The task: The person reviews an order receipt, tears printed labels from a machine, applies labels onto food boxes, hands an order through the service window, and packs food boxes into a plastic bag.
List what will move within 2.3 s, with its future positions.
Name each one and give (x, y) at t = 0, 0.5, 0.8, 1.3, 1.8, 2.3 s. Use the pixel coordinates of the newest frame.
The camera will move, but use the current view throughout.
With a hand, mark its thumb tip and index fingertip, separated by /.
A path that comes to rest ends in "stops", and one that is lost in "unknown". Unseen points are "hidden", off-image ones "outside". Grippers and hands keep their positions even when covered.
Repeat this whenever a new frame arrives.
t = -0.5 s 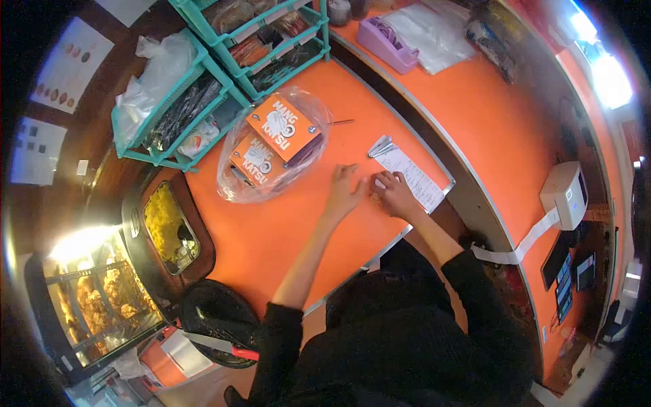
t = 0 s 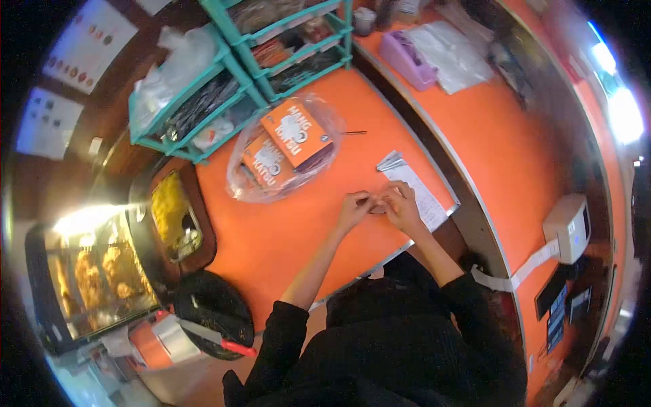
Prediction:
small clear plastic sauce cup: (376, 206) (297, 192) (250, 184) (254, 188) hidden hidden
left hand: (374, 199)/(376, 199) (247, 184)/(230, 175) (256, 201)/(246, 187) (251, 201)/(246, 195) (254, 194)/(249, 182) (267, 194)/(243, 190)
right hand: (383, 202)/(384, 198) (282, 171)/(282, 160) (251, 166)/(254, 163) (252, 168)/(256, 165) (253, 190)/(253, 181) (472, 220)/(474, 215)

